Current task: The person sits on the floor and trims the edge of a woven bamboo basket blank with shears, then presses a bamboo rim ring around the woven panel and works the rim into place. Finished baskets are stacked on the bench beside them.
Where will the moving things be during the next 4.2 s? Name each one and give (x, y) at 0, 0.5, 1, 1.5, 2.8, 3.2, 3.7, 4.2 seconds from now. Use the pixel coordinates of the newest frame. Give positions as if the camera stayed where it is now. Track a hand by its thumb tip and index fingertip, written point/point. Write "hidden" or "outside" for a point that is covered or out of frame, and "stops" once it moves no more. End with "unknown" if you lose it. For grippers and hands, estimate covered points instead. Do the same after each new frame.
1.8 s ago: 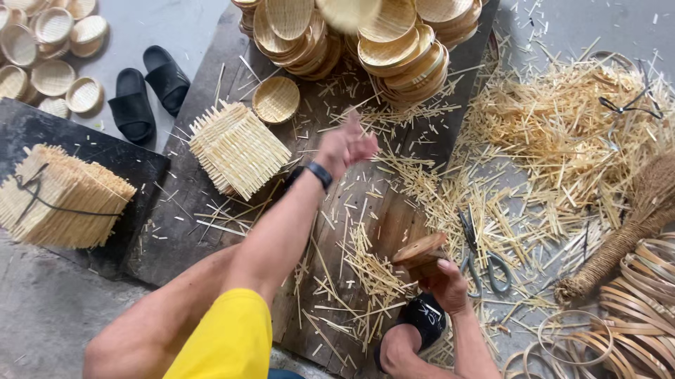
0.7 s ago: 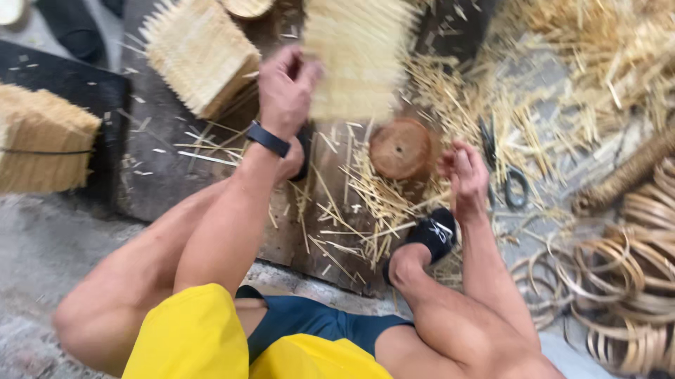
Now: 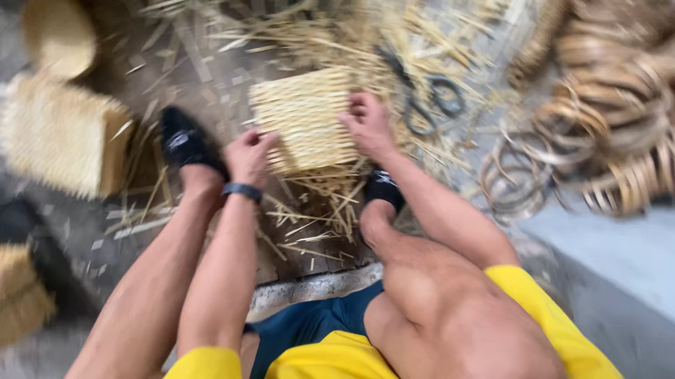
woven bamboo panel: (306, 119) (299, 143) stops
bamboo rim ring: hidden (536, 134) (379, 119) (238, 125) (250, 150) (262, 154) (303, 137) (304, 138)
left hand: (277, 132)/(272, 126) (224, 147)/(193, 132) (298, 125)/(298, 96) (257, 145)/(260, 127) (174, 107)/(176, 124) (198, 99)/(191, 127) (267, 137)/(265, 129) (268, 135)/(263, 131)
right hand: (338, 115)/(347, 100) (525, 151)/(537, 147) (412, 166)/(400, 166) (253, 186)/(253, 143) (282, 82)/(261, 112) (292, 94)/(279, 113) (331, 125)/(333, 122) (335, 126)/(336, 121)

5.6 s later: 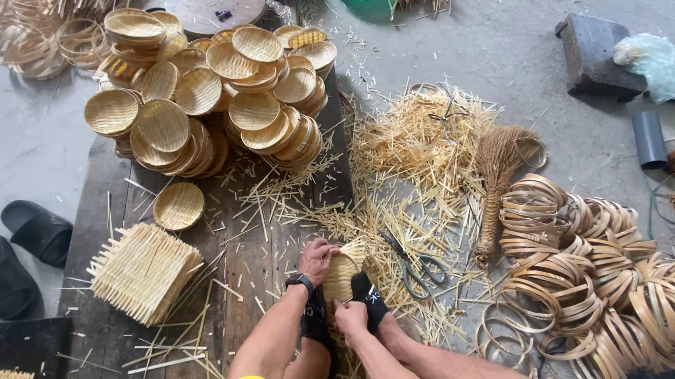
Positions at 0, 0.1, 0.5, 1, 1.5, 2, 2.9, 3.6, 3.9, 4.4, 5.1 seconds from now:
woven bamboo panel: (342, 274) (340, 272) (338, 274) (334, 273) (343, 282) (331, 259) (332, 255) (336, 247) (332, 245) (333, 251) (326, 255)
bamboo rim ring: (343, 275) (341, 272) (338, 275) (334, 271) (346, 285) (338, 270) (334, 264) (337, 259) (336, 258) (339, 262) (337, 267)
large metal shears: (415, 265) (415, 265) (415, 265) (415, 265) (415, 265) (398, 261) (379, 281) (372, 259) (377, 258) (371, 257) (371, 263)
left hand: (336, 246)/(339, 245) (335, 244)/(337, 243) (333, 246)/(336, 244) (337, 240)/(334, 244) (337, 269)/(338, 255) (345, 285)/(328, 260) (343, 282)/(342, 258) (344, 274)/(348, 255) (350, 271)/(339, 248) (345, 274)/(341, 249) (330, 284)/(346, 262)
right hand: (329, 292)/(331, 311) (330, 286)/(333, 303) (326, 286)/(326, 288) (339, 246)/(347, 258) (412, 247)/(422, 241) (403, 279)/(412, 258) (372, 292)/(381, 305) (385, 265)/(392, 254) (385, 264)/(391, 254) (385, 266)/(392, 255) (377, 271)/(391, 259)

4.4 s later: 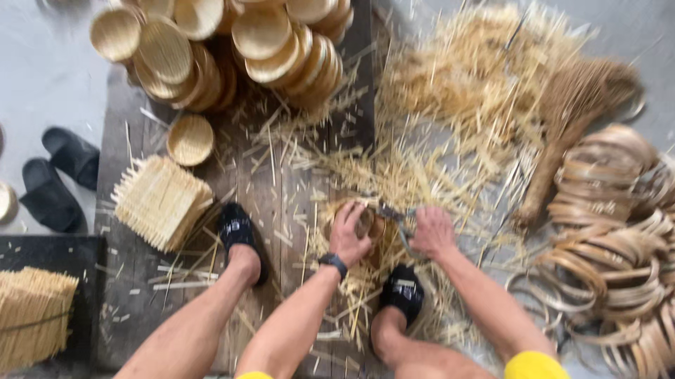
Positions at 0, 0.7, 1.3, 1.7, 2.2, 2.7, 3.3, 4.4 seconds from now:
round wooden mold with handle: (360, 221) (358, 227) (356, 228) (355, 227) (355, 229) (354, 226) (356, 231) (364, 240)
bamboo rim ring: (359, 221) (355, 226) (353, 227) (351, 227) (353, 230) (352, 227) (353, 232) (361, 240)
large metal shears: (400, 218) (398, 225) (410, 231) (397, 224) (403, 228) (431, 205) (443, 194) (429, 197)
left hand: (365, 236)/(361, 206) (345, 245)/(367, 222) (358, 248)/(370, 232) (358, 246)/(352, 215) (348, 251)/(358, 217) (359, 250)/(348, 213) (361, 225)/(341, 198) (342, 237)/(339, 232)
right hand: (416, 230)/(426, 218) (404, 234)/(424, 222) (411, 232)/(425, 229) (410, 230)/(424, 227) (415, 234)/(429, 231) (429, 226)/(448, 230) (432, 207)/(448, 211) (380, 252)/(378, 253)

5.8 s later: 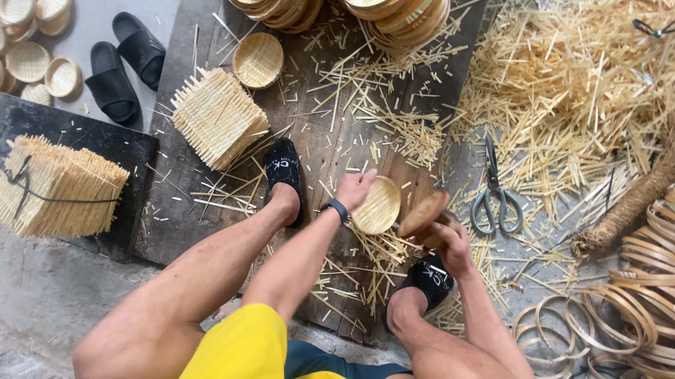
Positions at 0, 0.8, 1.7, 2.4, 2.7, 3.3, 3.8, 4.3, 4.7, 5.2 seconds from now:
round wooden mold with handle: (426, 219) (389, 196) (392, 209) hidden hidden hidden hidden hidden hidden hidden
woven bamboo panel: (217, 116) (217, 116) (365, 163) (393, 210) stops
bamboo rim ring: hidden hidden hidden hidden hidden (543, 253) (470, 279) (464, 269) (415, 152) (415, 194)
left hand: (380, 164)/(375, 183) (365, 170)/(359, 152) (355, 201)/(369, 187) (363, 208)/(359, 200) (347, 204)/(334, 185) (448, 247)/(452, 238) (443, 227)/(448, 236) (418, 167)/(415, 221) (350, 135)/(368, 143) (375, 154)/(392, 177)
right hand: (436, 225)/(424, 220) (407, 207)/(406, 204) (449, 209)/(427, 207) (410, 221)/(418, 217) (504, 273)/(525, 277) (542, 283)/(540, 273) (484, 261)/(494, 245) (441, 219)/(443, 216) (493, 149)/(458, 161) (468, 168)/(470, 205)

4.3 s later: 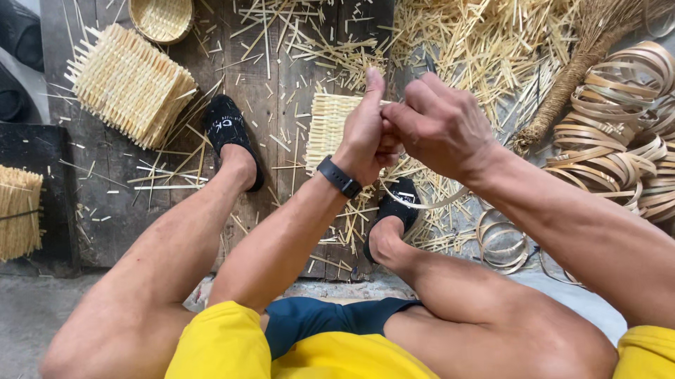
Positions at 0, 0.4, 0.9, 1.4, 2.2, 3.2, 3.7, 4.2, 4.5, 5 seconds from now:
large metal shears: (430, 63) (430, 63) (430, 63) (430, 63) (430, 63) (430, 63) (430, 63) (430, 63) (430, 63) (439, 102)
woven bamboo panel: (340, 133) (340, 133) (340, 133) (340, 133) (340, 133) (354, 137) (354, 140) (350, 139) (348, 145) (350, 115)
bamboo rim ring: (424, 158) (358, 52) (366, 103) (354, 122) (348, 141) (352, 144) (352, 143) (349, 142) (345, 145) (346, 133)
left hand: (364, 69)/(372, 125) (288, 51)/(308, 54) (318, 71)/(341, 92) (326, 89)/(331, 95) (320, 132)/(316, 127) (354, 110)/(355, 99) (364, 103)/(359, 109) (366, 101)/(358, 111) (361, 121)/(358, 105) (352, 167)/(358, 135)
right hand: (395, 115)/(396, 112) (430, 30)/(400, 53) (410, 62)/(418, 100) (385, 108)/(384, 115) (376, 136)/(377, 132) (369, 139)/(369, 151) (345, 167)/(345, 185) (379, 123)/(382, 136) (525, 103)/(538, 109) (426, 138)/(448, 119)

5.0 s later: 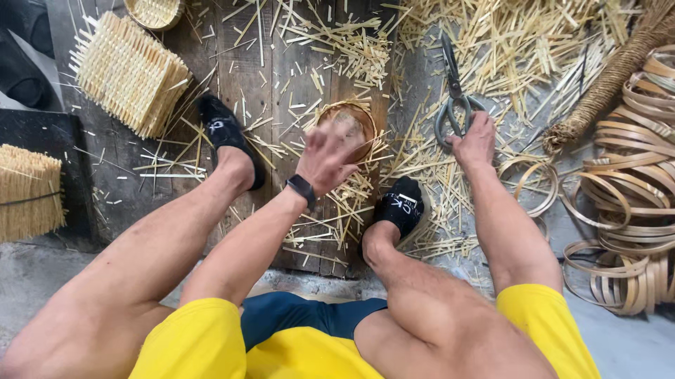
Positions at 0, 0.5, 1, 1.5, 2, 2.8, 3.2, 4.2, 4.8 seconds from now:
round wooden mold with handle: (346, 128) (357, 127) (349, 121) (343, 119) (348, 124) (351, 128) (355, 127) stops
large metal shears: (457, 97) (438, 142) (410, 130) (408, 126) (398, 124) (403, 123) (408, 124) (402, 124) (423, 124)
woven bamboo panel: (348, 109) (358, 106) (347, 99) (343, 96) (348, 100) (350, 102) (354, 101) hidden hidden
left hand: (354, 167)/(359, 132) (364, 145)/(384, 122) (362, 142)/(348, 99) (362, 140)/(359, 100) (363, 142)/(346, 99) (333, 146)/(364, 129) (353, 153)/(365, 143) (349, 147)/(364, 112) (359, 153)/(370, 118)
right hand: (446, 133)/(474, 111) (425, 156)/(450, 161) (433, 139)/(445, 139) (420, 138)/(442, 134) (408, 142)/(432, 133) (426, 132)/(439, 131) (431, 133)/(443, 135) (419, 140)/(444, 131) (437, 142)/(453, 149)

